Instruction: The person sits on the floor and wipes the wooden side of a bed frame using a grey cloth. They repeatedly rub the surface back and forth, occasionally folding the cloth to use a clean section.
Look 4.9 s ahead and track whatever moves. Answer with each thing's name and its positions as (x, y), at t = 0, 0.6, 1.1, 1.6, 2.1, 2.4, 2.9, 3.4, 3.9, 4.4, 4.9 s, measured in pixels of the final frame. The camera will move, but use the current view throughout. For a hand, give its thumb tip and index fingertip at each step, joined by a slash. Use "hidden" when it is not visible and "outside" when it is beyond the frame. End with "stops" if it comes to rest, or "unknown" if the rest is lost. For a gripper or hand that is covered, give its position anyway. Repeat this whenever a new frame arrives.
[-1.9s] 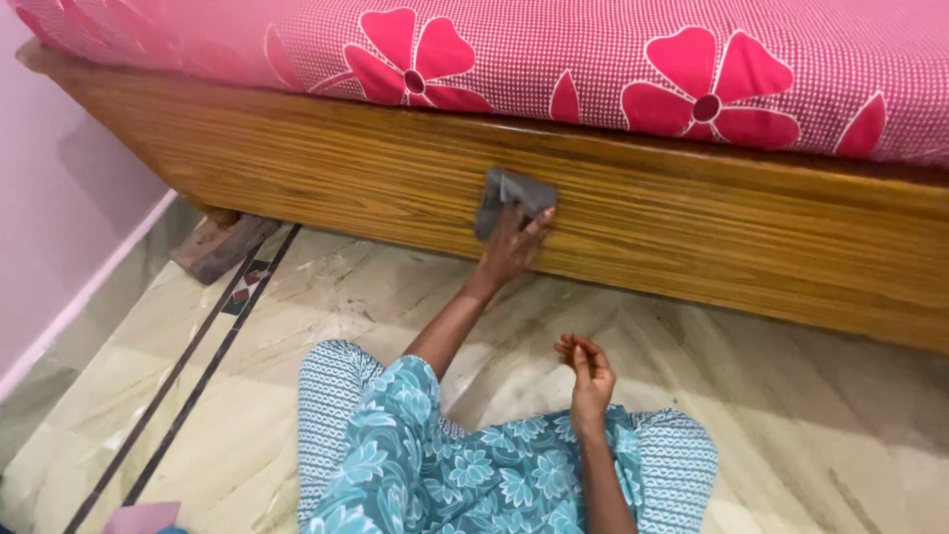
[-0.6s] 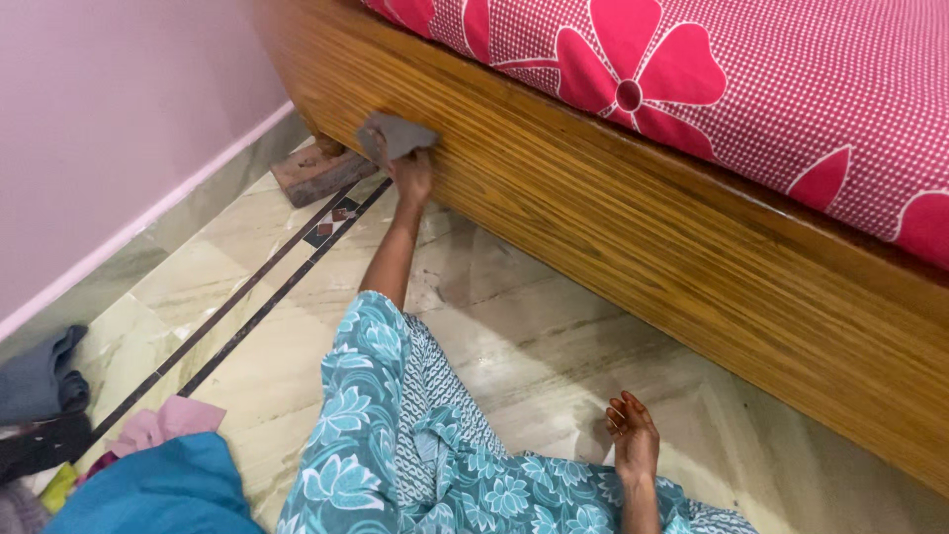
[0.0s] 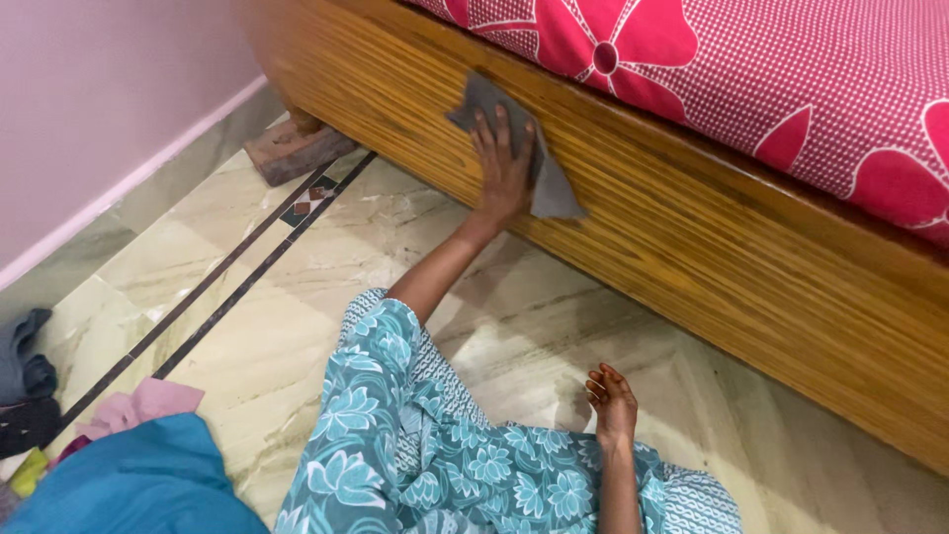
grey cloth: (515, 145) (425, 155) (588, 179) (426, 57) (638, 138) (795, 209) (769, 191) (545, 89) (361, 9) (349, 94) (389, 86)
left hand: (529, 169)/(526, 125) (464, 172)/(404, 130) (606, 223)/(626, 187) (468, 65)/(461, 63) (671, 171)/(666, 126) (810, 232)/(822, 199) (746, 206)/(795, 197) (541, 101)/(554, 78) (334, 11)/outside (375, 101)/(332, 65) (416, 103)/(378, 60)
right hand: (608, 374)/(602, 366) (600, 364)/(594, 357) (600, 365)/(594, 357) (593, 365)/(588, 357) (592, 363)/(587, 354) (594, 364)/(589, 353) (600, 369)/(595, 360) (593, 371)/(587, 365) stops

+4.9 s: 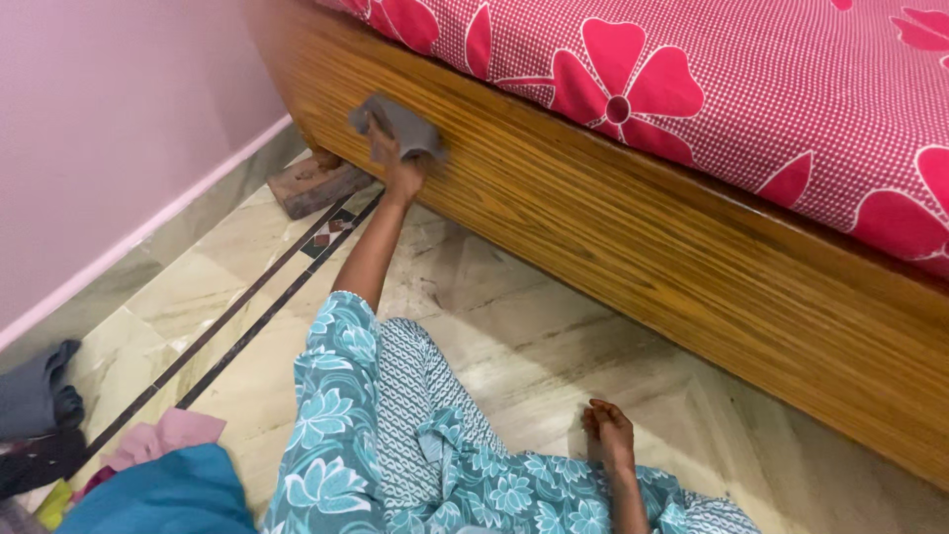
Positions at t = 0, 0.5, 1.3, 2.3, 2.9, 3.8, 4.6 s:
grey cloth: (399, 126) (516, 165) (439, 181) (535, 244) (418, 142) (753, 252) (593, 210)
left hand: (425, 140)/(388, 103) (522, 178)/(532, 146) (478, 197)/(427, 152) (545, 266)/(563, 243) (441, 156)/(444, 155) (768, 275)/(798, 252) (619, 251)/(614, 214)
right hand: (595, 400)/(589, 395) (593, 394)/(586, 389) (587, 397)/(581, 387) (586, 395)/(580, 388) (582, 391)/(577, 384) (575, 393)/(570, 384) (578, 399)/(573, 392)

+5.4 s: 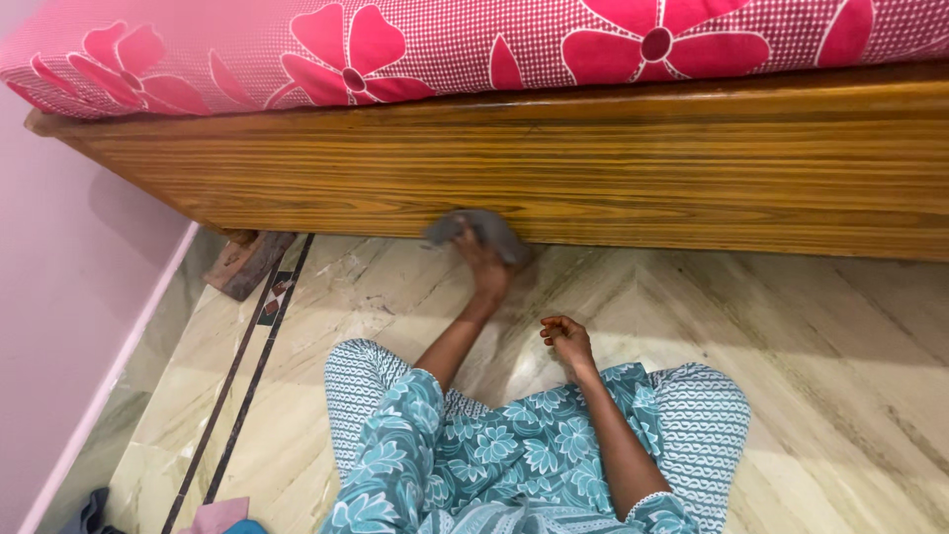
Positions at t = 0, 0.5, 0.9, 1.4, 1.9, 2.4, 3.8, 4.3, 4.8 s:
grey cloth: (479, 233) (499, 155) (418, 207) (530, 221) (500, 170) (520, 144) (532, 213) (555, 132) (936, 139)
left hand: (513, 253)/(497, 234) (552, 178)/(516, 148) (452, 213)/(411, 201) (559, 252)/(560, 225) (534, 196)/(521, 165) (509, 176)/(498, 134) (516, 246)/(523, 212) (462, 133)/(476, 100) (466, 121)/(440, 93)
right hand: (548, 326)/(542, 321) (552, 325)/(546, 323) (549, 329)/(543, 326) (553, 327)/(546, 322) (557, 293)/(555, 281) (536, 174)/(546, 139) (518, 244)/(536, 207) (509, 153)/(527, 124) (880, 147)/outside

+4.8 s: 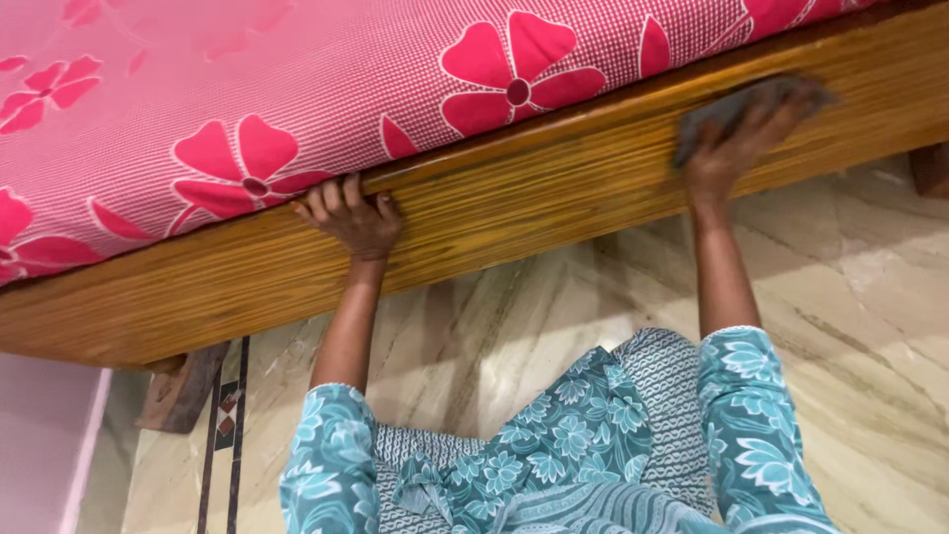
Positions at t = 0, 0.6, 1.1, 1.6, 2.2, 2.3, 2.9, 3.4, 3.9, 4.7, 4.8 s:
grey cloth: (746, 113) (537, 246) (699, 163) (515, 198) (528, 133) (590, 115) (927, 21) (649, 214) (691, 105) (524, 242) (508, 231)
right hand: (712, 127)/(783, 94) (502, 259)/(533, 240) (688, 161)/(737, 150) (505, 221)/(493, 197) (517, 146)/(517, 133) (577, 125)/(585, 108) (890, 40)/outside (623, 217)/(666, 199) (653, 123)/(699, 83) (496, 259)/(515, 234) (484, 252)/(488, 226)

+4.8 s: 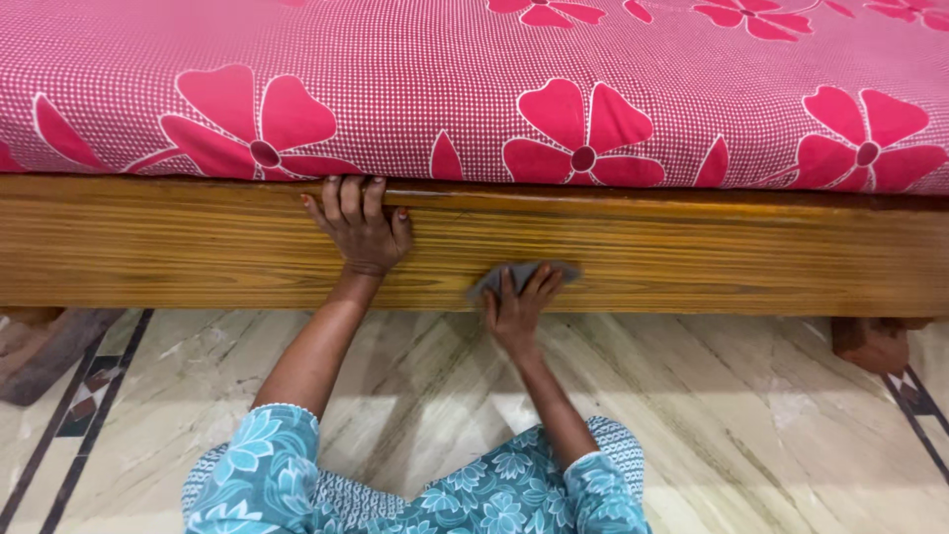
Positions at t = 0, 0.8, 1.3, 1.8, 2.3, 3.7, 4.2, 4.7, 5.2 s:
grey cloth: (523, 279) (516, 208) (500, 198) (843, 198) outside (641, 285) (517, 219) (501, 287) (515, 228)
left hand: (399, 207)/(377, 178) (405, 211)/(387, 180) (402, 203)/(380, 174) (404, 196)/(375, 167) (402, 197)/(371, 167) (395, 192)/(367, 160) stops
right hand: (489, 291)/(507, 268) (485, 210)/(503, 200) (488, 212)/(477, 197) (799, 203)/(825, 192) (919, 226)/outside (619, 281)/(663, 286) (460, 234)/(507, 212) (471, 305)/(489, 284) (477, 244)/(492, 230)

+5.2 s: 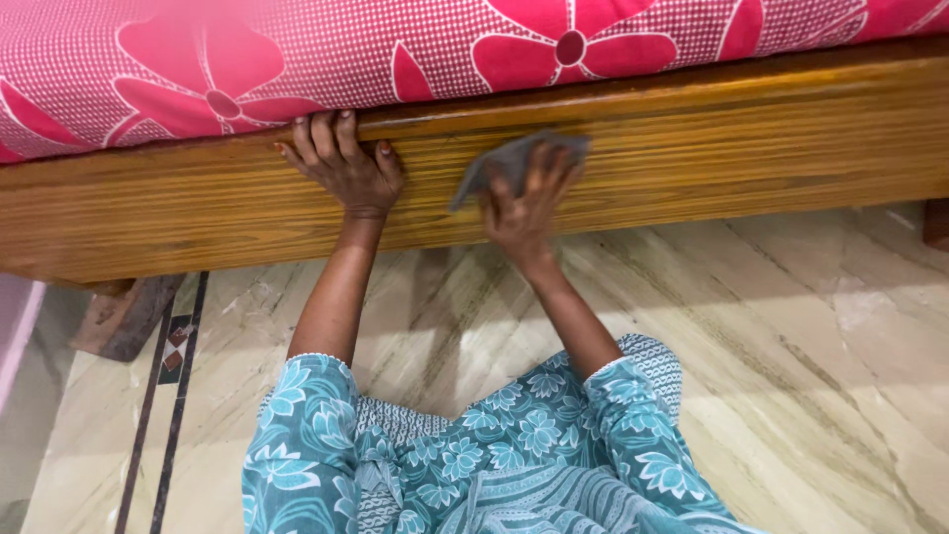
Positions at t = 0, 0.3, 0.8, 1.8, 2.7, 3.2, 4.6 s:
grey cloth: (519, 163) (580, 214) (555, 161) (580, 214) (627, 231) (481, 259) (504, 258)
right hand: (482, 187)/(492, 170) (549, 224)/(575, 207) (518, 186)/(532, 165) (548, 224)/(573, 205) (634, 223)/(630, 215) (489, 258)/(486, 248) (513, 253)/(502, 247)

